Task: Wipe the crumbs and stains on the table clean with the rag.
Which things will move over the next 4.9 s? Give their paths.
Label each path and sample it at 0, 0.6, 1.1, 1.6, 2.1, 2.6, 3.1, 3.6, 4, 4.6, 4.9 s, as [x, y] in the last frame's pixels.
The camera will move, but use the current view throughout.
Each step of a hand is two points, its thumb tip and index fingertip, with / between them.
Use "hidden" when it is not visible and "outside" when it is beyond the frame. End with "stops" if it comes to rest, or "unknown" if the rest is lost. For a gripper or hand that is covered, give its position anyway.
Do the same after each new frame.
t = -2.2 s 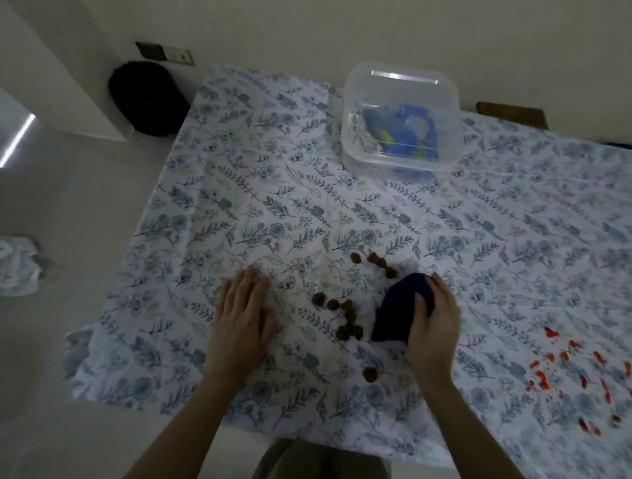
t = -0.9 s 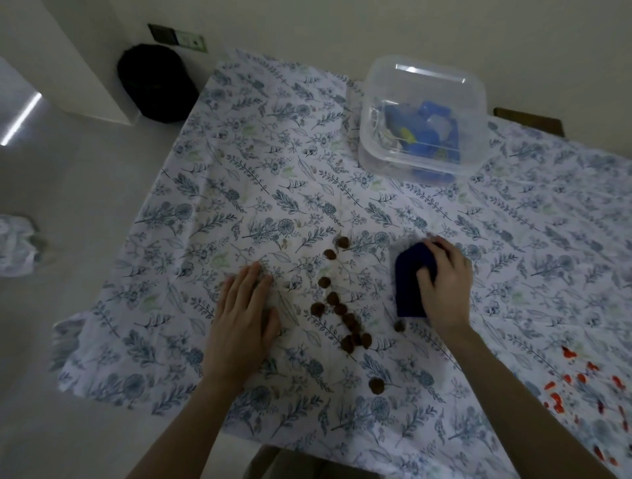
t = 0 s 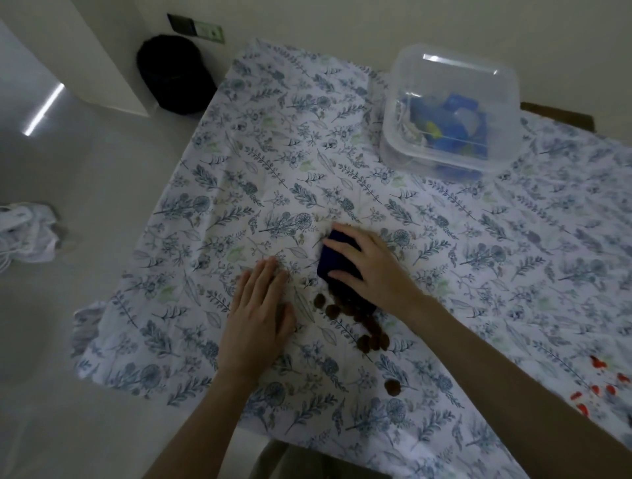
dark blue rag: [346, 269] [487, 304] [435, 351] [470, 376] [422, 404] [398, 339] [307, 274] [368, 269] [288, 223] [335, 271] [309, 349]
pile of brown crumbs: [357, 319] [356, 318] [356, 318] [356, 318] [356, 318] [351, 310] [272, 276] [267, 280] stops
left hand: [289, 302]/[281, 269] [289, 304]/[281, 272] [290, 303]/[280, 272] [284, 304]/[276, 274] [260, 286]/[260, 260] [260, 285]/[261, 258] [192, 293]/[184, 262] [191, 293]/[181, 258] [181, 297]/[183, 262] [179, 280]/[188, 250] [173, 277]/[180, 246]
right hand: [331, 269]/[328, 240] [488, 294]/[490, 267] [427, 342]/[441, 312] [471, 374]/[508, 350] [399, 397]/[461, 379] [380, 330]/[431, 310] [285, 273]/[319, 234] [355, 266]/[377, 235] [271, 217]/[287, 195] [327, 266]/[345, 237] [297, 348]/[331, 322]

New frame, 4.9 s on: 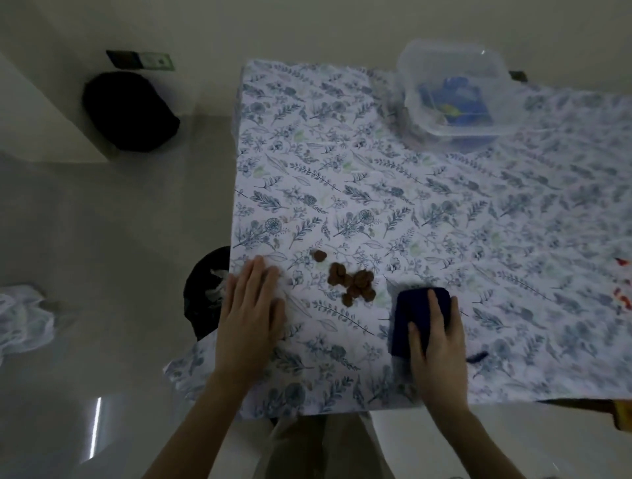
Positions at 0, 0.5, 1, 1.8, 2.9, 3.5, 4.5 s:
dark blue rag: [422, 322] [344, 270] [368, 216] [349, 243] [298, 265] [299, 251] [259, 227]
pile of brown crumbs: [352, 281] [304, 267] [296, 263] [296, 263] [268, 253] [254, 213] hidden
left hand: [277, 300]/[269, 270] [272, 305]/[265, 274] [271, 302]/[262, 272] [268, 311]/[256, 278] [253, 325]/[241, 293] [253, 308]/[236, 281] [256, 303]/[236, 277]
right hand: [412, 325]/[431, 294] [331, 270]/[355, 242] [361, 213]/[377, 190] [349, 249]/[346, 218] [281, 264]/[315, 231] [296, 253]/[298, 213] [244, 238]/[252, 191]

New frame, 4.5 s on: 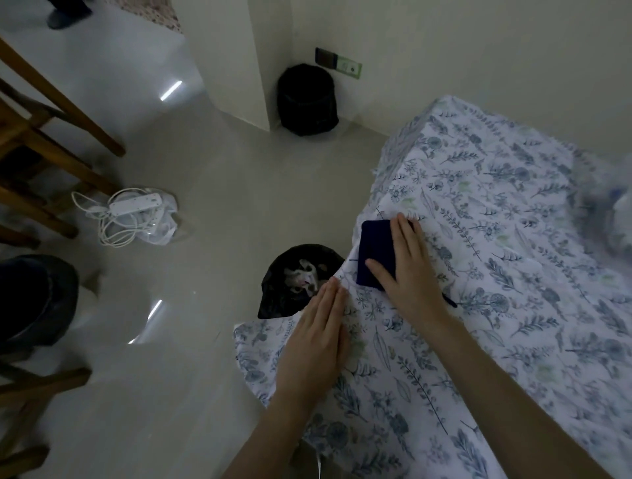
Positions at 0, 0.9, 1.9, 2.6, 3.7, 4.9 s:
dark blue rag: [384, 255] [391, 338] outside outside outside outside
left hand: [345, 323]/[339, 288] [342, 326]/[339, 291] outside outside outside outside
right hand: [366, 257]/[395, 218] [372, 358]/[387, 311] outside outside outside outside

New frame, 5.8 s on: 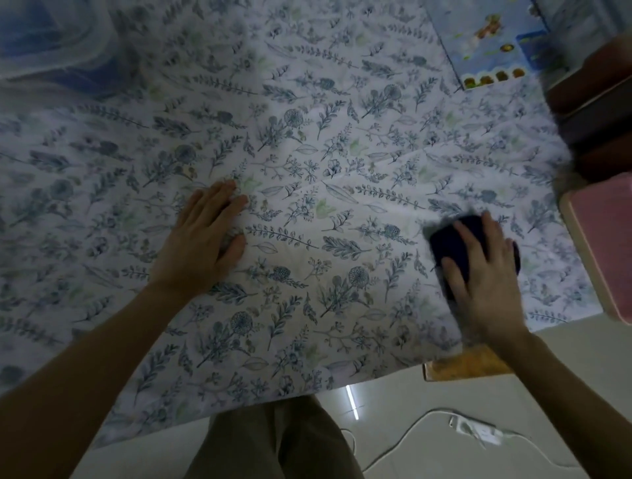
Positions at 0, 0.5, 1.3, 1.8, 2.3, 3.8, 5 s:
dark blue rag: [470, 255] [299, 260] [339, 186] [450, 259] [309, 276] [416, 180] [362, 302]
right hand: [446, 256]/[455, 225] [272, 273]/[275, 237] [316, 187]/[327, 159] [434, 266]/[438, 236] [289, 295]/[287, 257] [398, 169]/[416, 153] [350, 329]/[335, 290]

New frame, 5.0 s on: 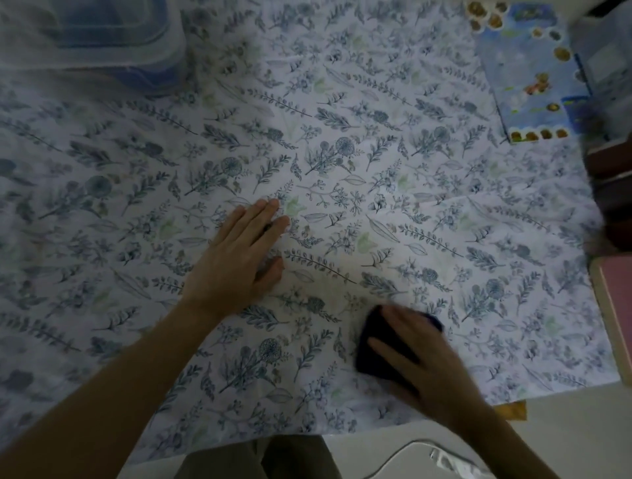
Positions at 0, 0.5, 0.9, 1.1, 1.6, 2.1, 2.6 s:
dark blue rag: [395, 345] [409, 220] [413, 384] [461, 300] [360, 338] [383, 194] [422, 315]
right hand: [378, 370]/[368, 328] [389, 213]/[409, 189] [392, 396]/[397, 355] [446, 292]/[467, 271] [340, 363]/[334, 322] [366, 197]/[372, 171] [401, 331]/[403, 295]

